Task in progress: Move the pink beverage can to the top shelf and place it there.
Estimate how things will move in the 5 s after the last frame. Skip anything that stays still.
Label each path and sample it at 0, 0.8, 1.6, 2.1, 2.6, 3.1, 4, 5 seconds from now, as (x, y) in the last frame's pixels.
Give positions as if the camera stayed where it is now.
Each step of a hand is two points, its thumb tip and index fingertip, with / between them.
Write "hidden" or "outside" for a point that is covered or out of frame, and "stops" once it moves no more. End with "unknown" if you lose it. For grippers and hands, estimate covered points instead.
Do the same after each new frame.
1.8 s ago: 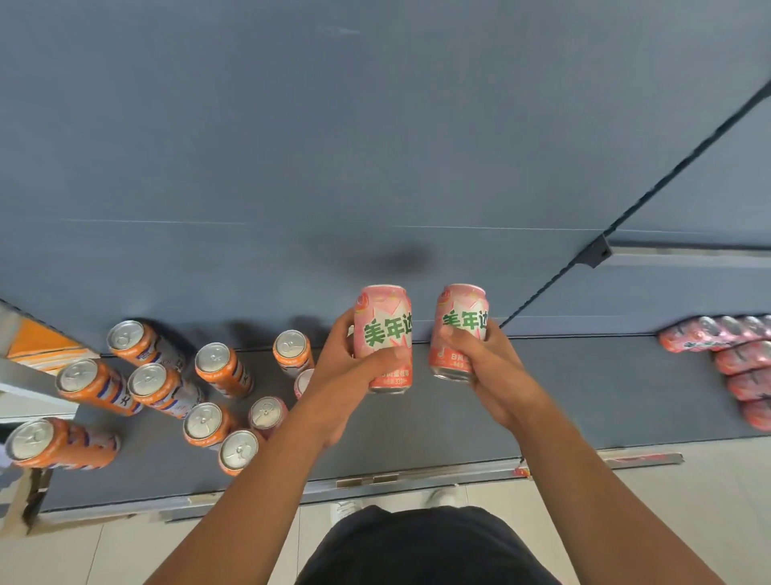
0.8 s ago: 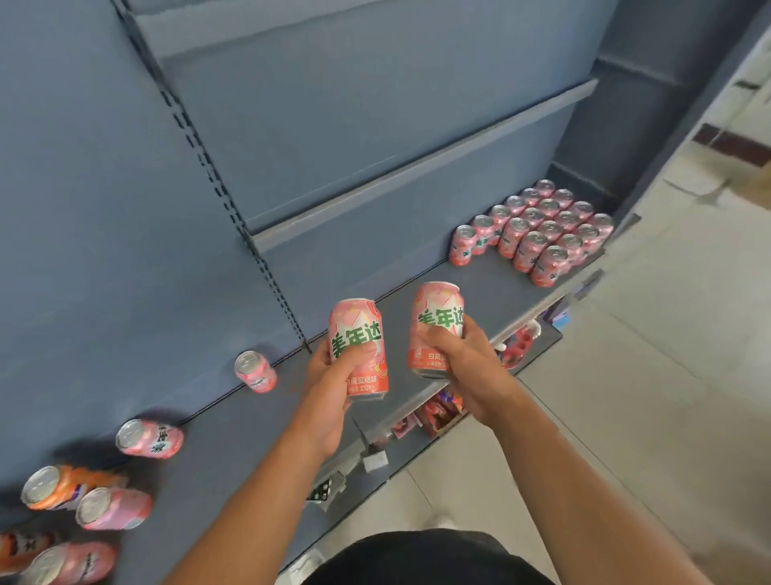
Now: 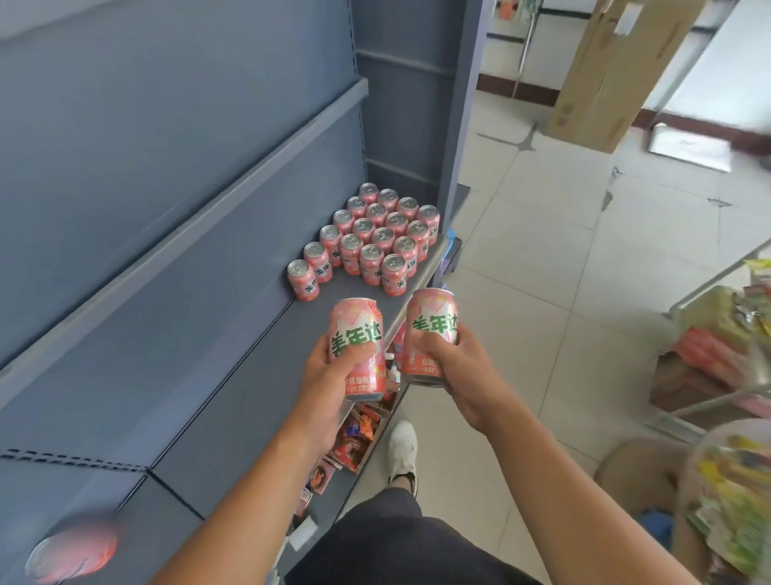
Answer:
pink Mirinda can: (358, 349) (346, 223) (327, 241) (318, 271) (321, 284) stops
pink Mirinda can: (430, 335) (384, 216) (351, 216) (333, 241) (333, 264) (337, 271) stops
left hand: (374, 352)/(369, 329) (358, 215)/(355, 218) (337, 233)/(324, 233) (343, 266)/(310, 267) (342, 281)/(311, 282) (341, 287)/(313, 283) (319, 296)/(295, 295) (311, 368)/(281, 386)
right hand: (408, 338)/(415, 325) (369, 210)/(372, 209) (341, 213)/(339, 209) (337, 247)/(331, 235) (341, 272)/(327, 249) (347, 280)/(330, 251) (340, 260)/(332, 250) (305, 326)/(283, 326)

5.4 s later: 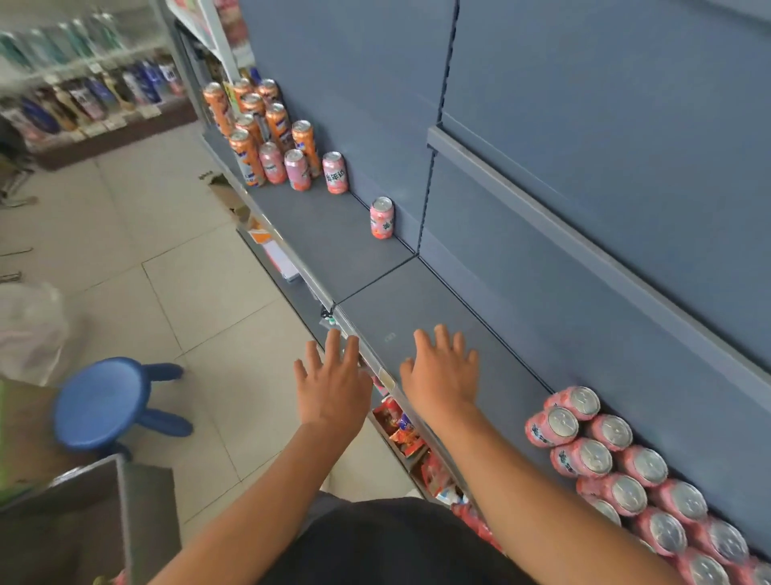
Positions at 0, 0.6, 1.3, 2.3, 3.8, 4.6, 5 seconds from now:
pink Mirinda can: (335, 172) (335, 172) (335, 172) (335, 172) (333, 175) (289, 111) (273, 87)
pink Mirinda can: (382, 217) (382, 217) (382, 217) (382, 217) (370, 213) (314, 153) (298, 109)
left hand: (366, 367)/(354, 334) (217, 309)/(211, 286) (144, 240)/(136, 227) (254, 149)/(261, 145) (339, 180)/(338, 177) (293, 98)/(304, 110) (271, 73)/(290, 87)
right hand: (411, 355)/(418, 332) (268, 304)/(280, 280) (192, 236)/(204, 222) (271, 162)/(289, 163) (355, 202)/(367, 217) (317, 140)/(325, 150) (314, 89)/(304, 98)

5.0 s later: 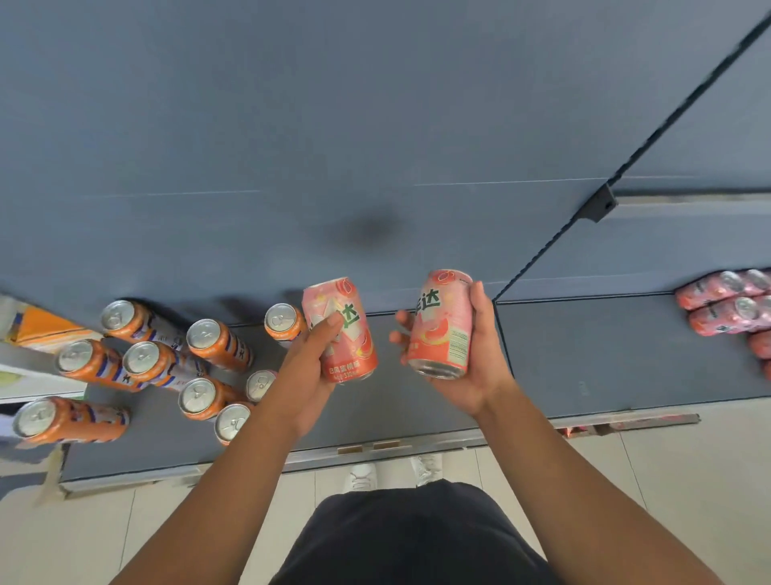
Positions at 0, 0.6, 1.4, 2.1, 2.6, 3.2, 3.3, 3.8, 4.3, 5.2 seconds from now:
pink Mirinda can: (340, 329) (356, 323) (536, 353) outside outside outside outside outside outside (745, 338)
pink Mirinda can: (441, 323) (436, 341) (604, 382) outside outside outside outside outside outside outside
left hand: (338, 318)/(344, 304) (368, 329)/(367, 311) (561, 384)/(549, 347) outside outside outside outside outside outside (770, 354)/(746, 332)
right hand: (467, 282)/(415, 300) (453, 307)/(408, 316) (628, 377)/(577, 365) outside outside outside outside outside outside outside

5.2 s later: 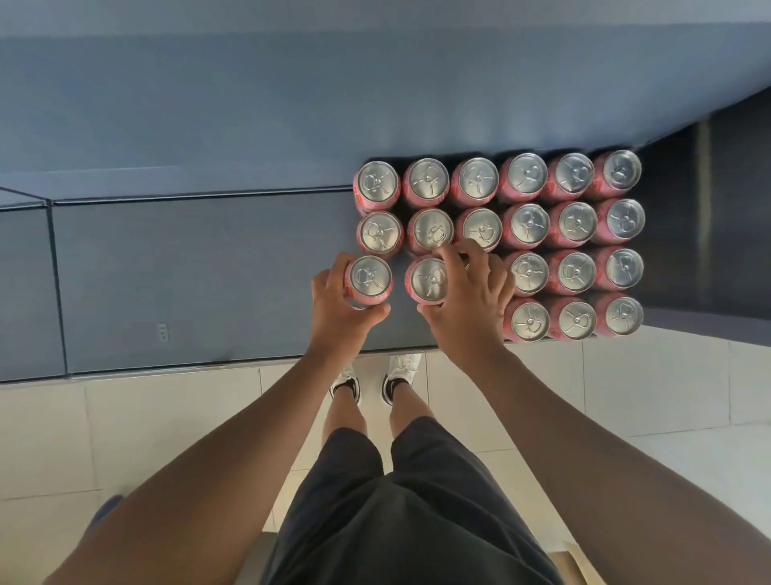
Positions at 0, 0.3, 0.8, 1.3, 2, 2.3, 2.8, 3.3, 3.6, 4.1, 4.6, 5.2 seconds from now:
left hand: (389, 309)/(367, 272) (394, 306)/(373, 276) (403, 304)/(375, 269) (375, 320)/(349, 274) (281, 403)/(236, 368) (182, 501)/(121, 480) outside outside outside outside outside outside
right hand: (422, 306)/(440, 251) (425, 310)/(445, 251) (426, 309)/(447, 255) (423, 314)/(435, 268) (330, 367)/(317, 329) (245, 445)/(221, 401) outside outside outside outside outside outside

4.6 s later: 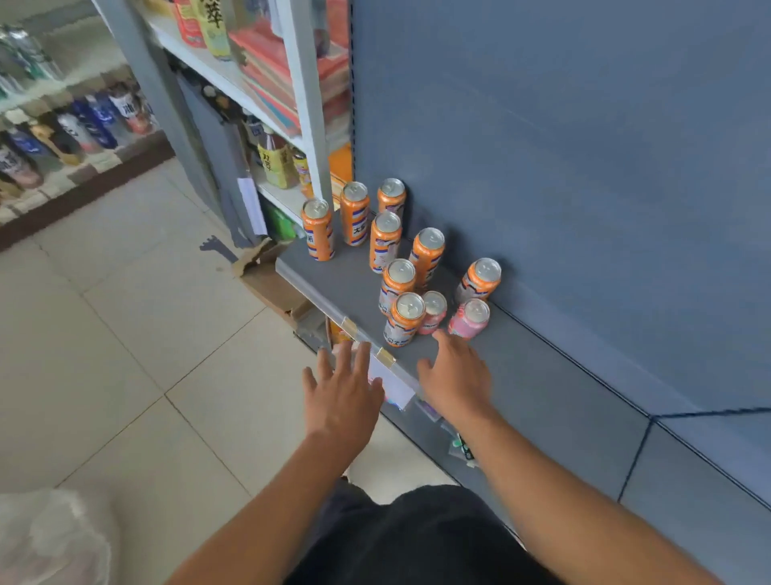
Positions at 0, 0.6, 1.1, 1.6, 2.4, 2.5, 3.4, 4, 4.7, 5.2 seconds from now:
pink Mirinda can: (431, 311) (431, 311) (431, 311) (445, 301) (469, 321) (480, 321) (484, 252) (683, 338) outside outside
pink Mirinda can: (469, 320) (469, 320) (470, 316) (486, 323) (521, 340) (526, 341) (564, 323) outside outside outside
left hand: (377, 373)/(364, 338) (434, 366)/(423, 331) (452, 353)/(422, 320) (446, 319)/(431, 286) (490, 336)/(474, 327) (499, 331)/(486, 322) (504, 258)/(498, 240) (713, 375)/(705, 338) outside outside
right hand: (429, 359)/(434, 334) (462, 337)/(482, 316) (453, 318)/(477, 307) (469, 323)/(486, 312) (511, 339)/(537, 332) (520, 336)/(543, 332) (613, 301)/(557, 286) outside/(727, 380) outside outside

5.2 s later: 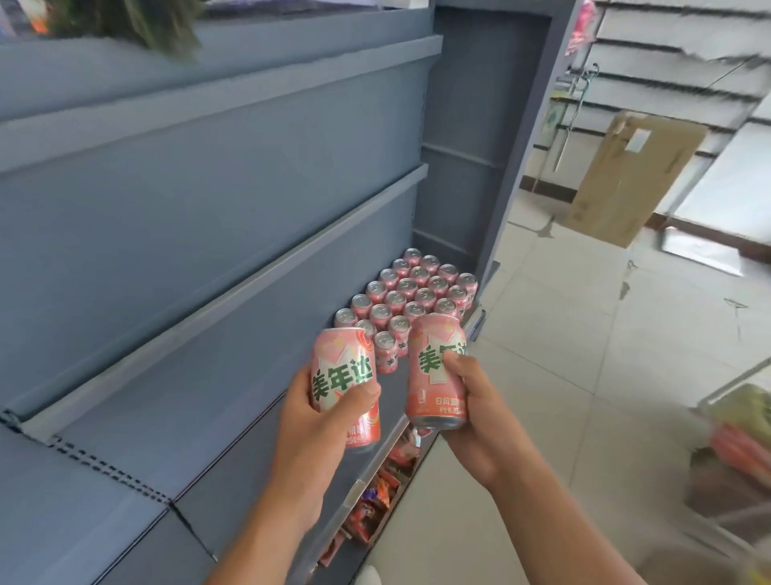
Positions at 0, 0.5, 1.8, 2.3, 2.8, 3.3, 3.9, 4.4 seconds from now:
pink Mirinda can: (346, 387) (384, 291) (399, 307) (401, 343) (407, 354) (407, 354) (420, 330) hidden
pink Mirinda can: (437, 370) (446, 291) (428, 293) (417, 313) (421, 336) (420, 336) (432, 316) hidden
left hand: (375, 388)/(352, 363) (408, 293)/(391, 275) (420, 312)/(387, 302) (423, 343)/(391, 342) (424, 351)/(398, 354) (425, 346)/(394, 354) (422, 333)/(389, 335) (425, 371)/(394, 380)
right hand: (439, 358)/(421, 355) (453, 282)/(439, 287) (424, 307)/(417, 290) (419, 335)/(408, 312) (431, 349)/(419, 330) (429, 353)/(418, 328) (428, 310)/(411, 296) (421, 336)/(397, 331)

